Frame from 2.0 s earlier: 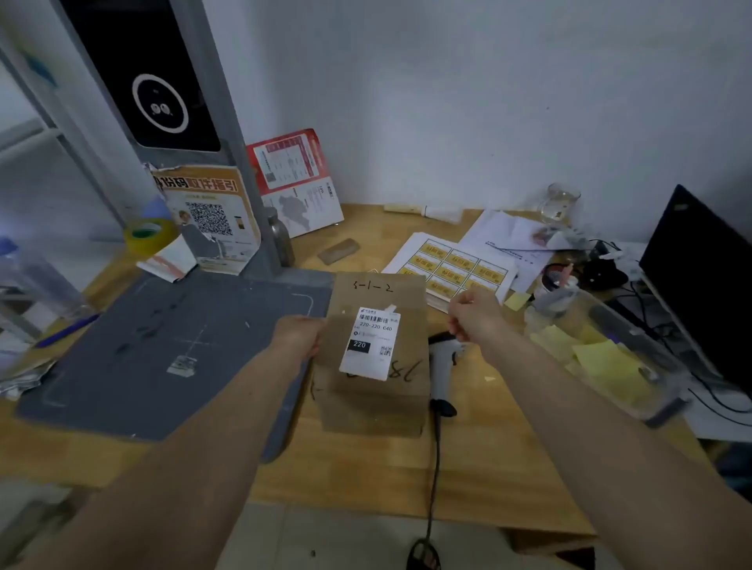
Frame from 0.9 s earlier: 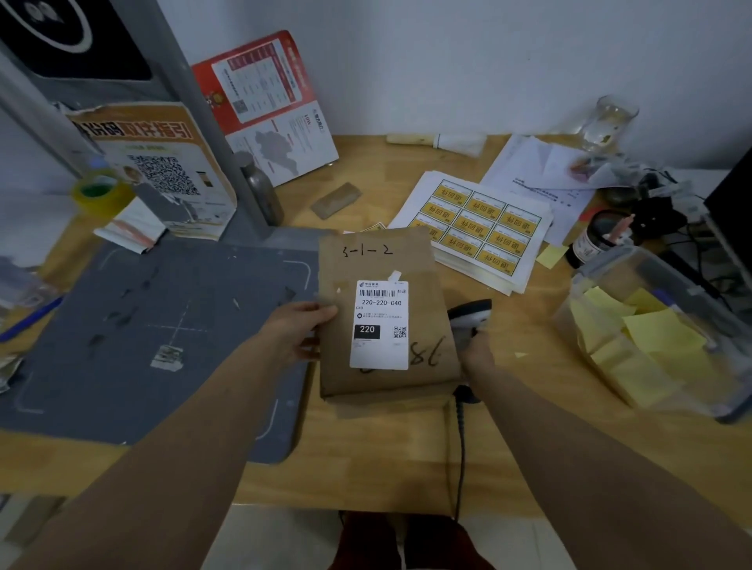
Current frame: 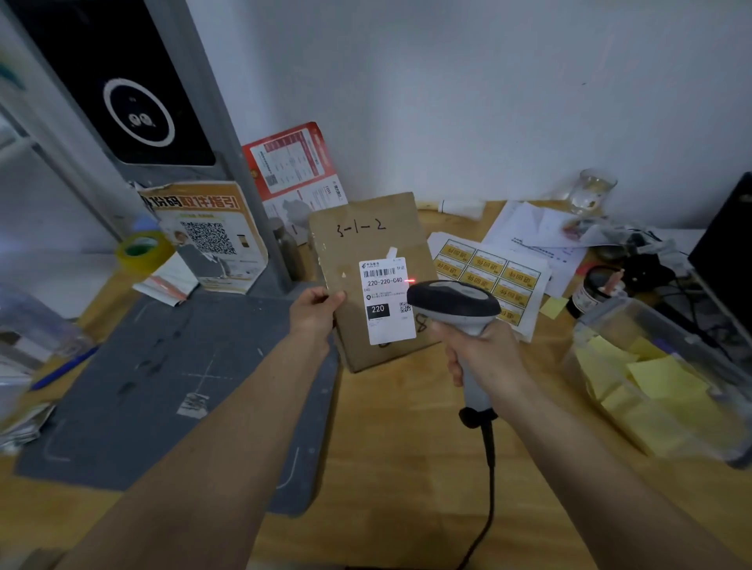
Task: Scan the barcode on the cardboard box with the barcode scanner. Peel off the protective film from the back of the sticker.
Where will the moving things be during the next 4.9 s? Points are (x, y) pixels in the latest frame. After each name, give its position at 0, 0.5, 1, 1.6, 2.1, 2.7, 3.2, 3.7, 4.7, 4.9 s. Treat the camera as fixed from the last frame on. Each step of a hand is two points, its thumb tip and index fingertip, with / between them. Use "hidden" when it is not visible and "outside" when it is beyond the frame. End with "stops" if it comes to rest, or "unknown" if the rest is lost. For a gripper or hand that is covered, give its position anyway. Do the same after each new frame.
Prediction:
brown cardboard box: (374, 282) (377, 282) (407, 342) (420, 378) (432, 387) stops
gray and black barcode scanner: (463, 327) (468, 322) (512, 318) (504, 348) (499, 367) (499, 388) stops
yellow and white printed sticker: (397, 286) (397, 286) (397, 286) (397, 286) (397, 286) (397, 286) (387, 287) (388, 296) (400, 266) (419, 276)
left hand: (342, 295)/(335, 300) (344, 295)/(336, 299) (361, 325)/(355, 332) (380, 351)/(366, 358) (358, 341)/(360, 357) (338, 299)/(342, 312) (333, 292)/(337, 287) (347, 289)/(347, 290) (394, 272)/(393, 269) (408, 281)/(404, 277)
right hand: (433, 323)/(443, 346) (435, 315)/(440, 334) (486, 310)/(497, 314) (496, 359)/(498, 351) (482, 381)/(499, 370) (456, 273)/(457, 278) (397, 283)/(385, 279) (394, 297)/(383, 271) (418, 249)/(414, 261) (439, 278)/(440, 283)

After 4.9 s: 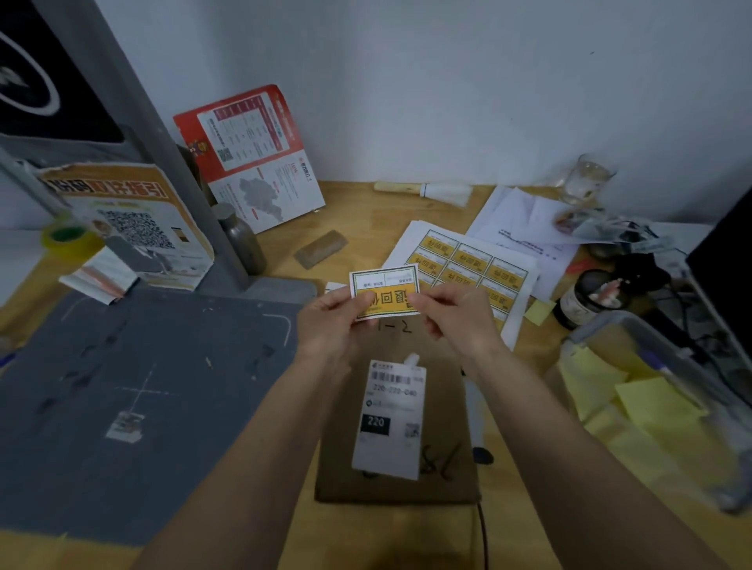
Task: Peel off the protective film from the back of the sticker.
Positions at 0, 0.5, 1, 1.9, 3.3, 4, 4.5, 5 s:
yellow and white printed sticker: (385, 293) (425, 331) (382, 340) (391, 408) (402, 425) (394, 427) stops
left hand: (372, 297)/(369, 291) (391, 339)/(401, 333) (372, 359)/(376, 353) (389, 354)/(401, 338) (393, 360)/(397, 361) (391, 362)/(396, 368) (390, 360)/(396, 363) (387, 359)/(391, 362)
right hand: (410, 296)/(409, 303) (462, 347)/(463, 352) (428, 348)/(428, 361) (399, 337)/(382, 333) (410, 343)/(389, 344) (404, 346)/(385, 355) stops

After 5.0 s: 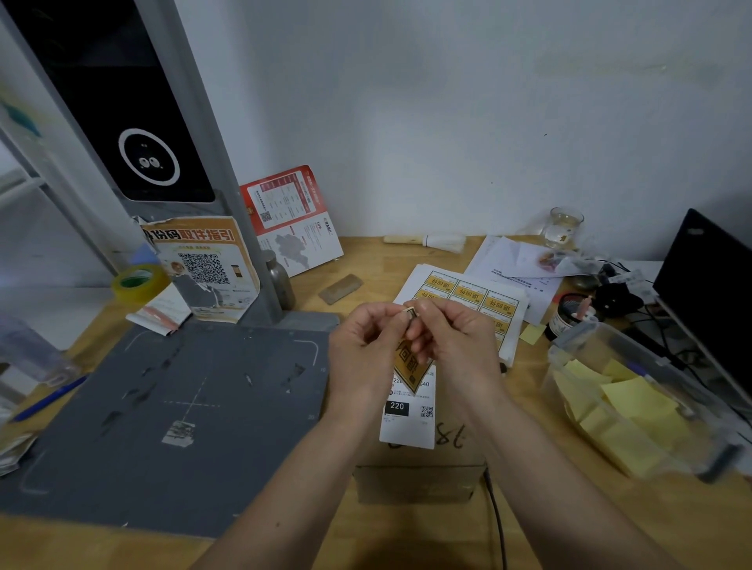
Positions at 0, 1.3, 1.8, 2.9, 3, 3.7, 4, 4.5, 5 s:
yellow and white printed sticker: (411, 358) (409, 345) (409, 348) (409, 346) (409, 345) (407, 341) (407, 337) (403, 334) (404, 330)
right hand: (417, 304)/(403, 315) (409, 300)/(402, 307) (408, 304)/(398, 304) (410, 305)/(402, 301) (409, 301)/(401, 303) (408, 303)/(397, 295) (406, 309)/(392, 302) (408, 309)/(403, 308) (405, 316)/(401, 322)

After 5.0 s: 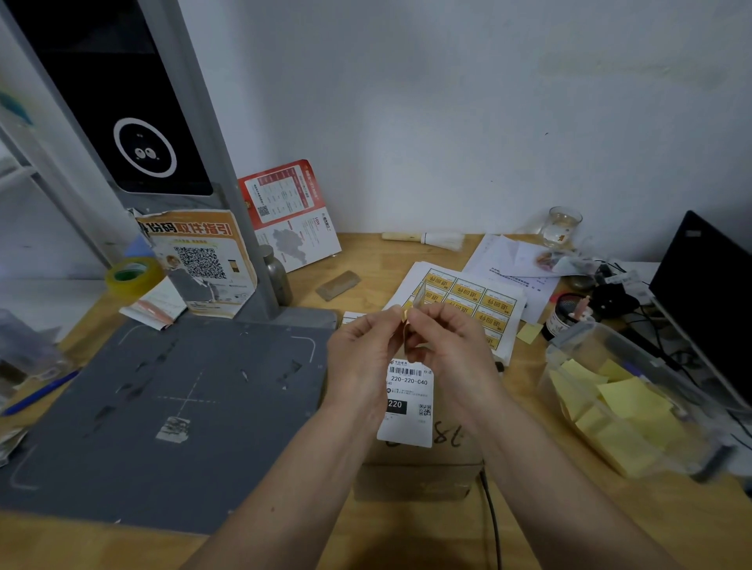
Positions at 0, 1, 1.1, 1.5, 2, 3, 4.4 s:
yellow and white printed sticker: (405, 329) (401, 321) (402, 321) (404, 326) (402, 319) (403, 303) (380, 321)
pale yellow sticker backing film: hidden hidden hidden hidden (398, 313) (388, 305) (348, 310)
left hand: (406, 309)/(410, 317) (400, 303)/(407, 319) (399, 304)/(405, 318) (406, 309)/(410, 317) (394, 316)/(400, 319) (383, 307)/(386, 309) (361, 322)/(351, 296)
right hand: (406, 315)/(403, 321) (406, 303)/(402, 318) (406, 303)/(402, 321) (406, 309)/(394, 322) (403, 316)/(400, 324) (394, 322)/(398, 323) (385, 329)/(376, 320)

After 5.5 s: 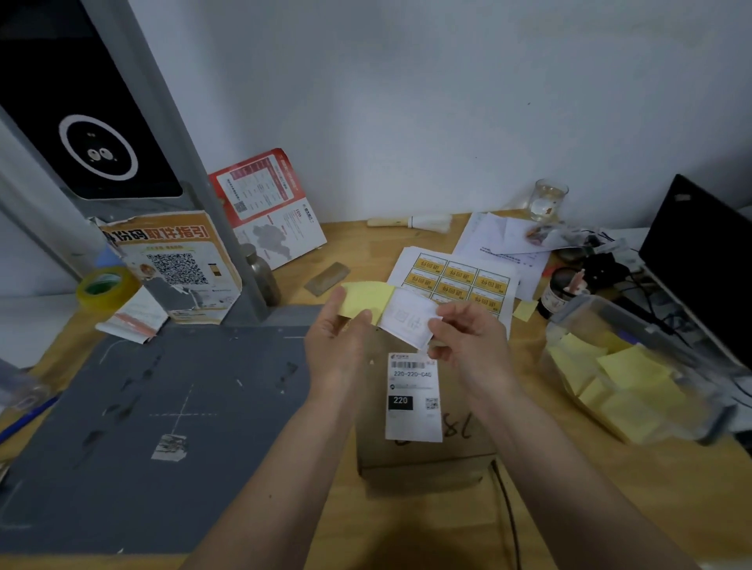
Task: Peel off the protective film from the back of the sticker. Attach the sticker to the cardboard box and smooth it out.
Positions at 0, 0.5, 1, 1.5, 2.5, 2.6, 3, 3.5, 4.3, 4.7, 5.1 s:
yellow and white printed sticker: (409, 317) (528, 294) (624, 293) (666, 300) (445, 321) (436, 317) (406, 316) (403, 324) stops
pale yellow sticker backing film: (365, 301) (445, 303) (594, 329) hidden hidden hidden hidden hidden hidden hidden hidden
left hand: (368, 313)/(342, 286) (456, 322)/(419, 287) (588, 347)/(576, 314) (628, 356)/(649, 327) (385, 331)/(382, 326) (375, 330)/(374, 325) (384, 310)/(383, 319) (377, 332)/(376, 324) (381, 342)/(378, 329) (380, 342)/(380, 329) (409, 369)/(406, 346)
right hand: (432, 326)/(437, 318) (558, 297)/(552, 287) (691, 293)/(653, 297) (696, 320)/(703, 306) (459, 317)/(467, 317) (445, 312)/(453, 314) (418, 307)/(419, 312) (413, 312)/(416, 318) (416, 325)/(418, 332) (413, 329)/(442, 313) (421, 344)/(414, 337)

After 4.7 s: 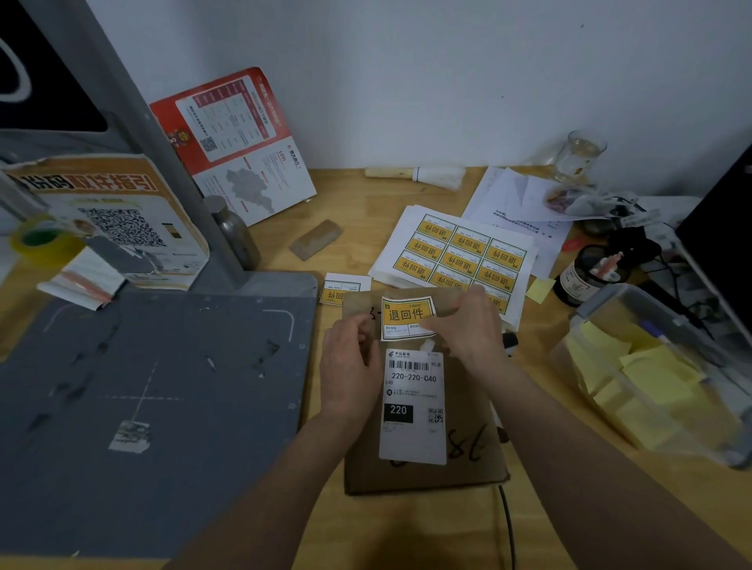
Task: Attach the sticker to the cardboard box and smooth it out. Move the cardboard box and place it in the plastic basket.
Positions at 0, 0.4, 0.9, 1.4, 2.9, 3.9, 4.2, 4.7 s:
brown cardboard box: (419, 391) (419, 391) (419, 391) (419, 391) (419, 391) (478, 399) outside hidden
yellow and white printed sticker: (408, 317) (407, 318) (408, 317) (407, 318) (407, 318) (517, 309) outside hidden
left hand: (376, 338)/(377, 321) (410, 372)/(407, 340) (399, 341)/(385, 304) (392, 329)/(386, 311) (397, 332)/(361, 291) (404, 308)/(436, 351) (617, 490)/outside unknown
right hand: (417, 320)/(453, 301) (426, 343)/(419, 333) (438, 356)/(430, 343) (410, 365)/(429, 359) (420, 361)/(450, 320) (578, 397)/(528, 382) outside unknown

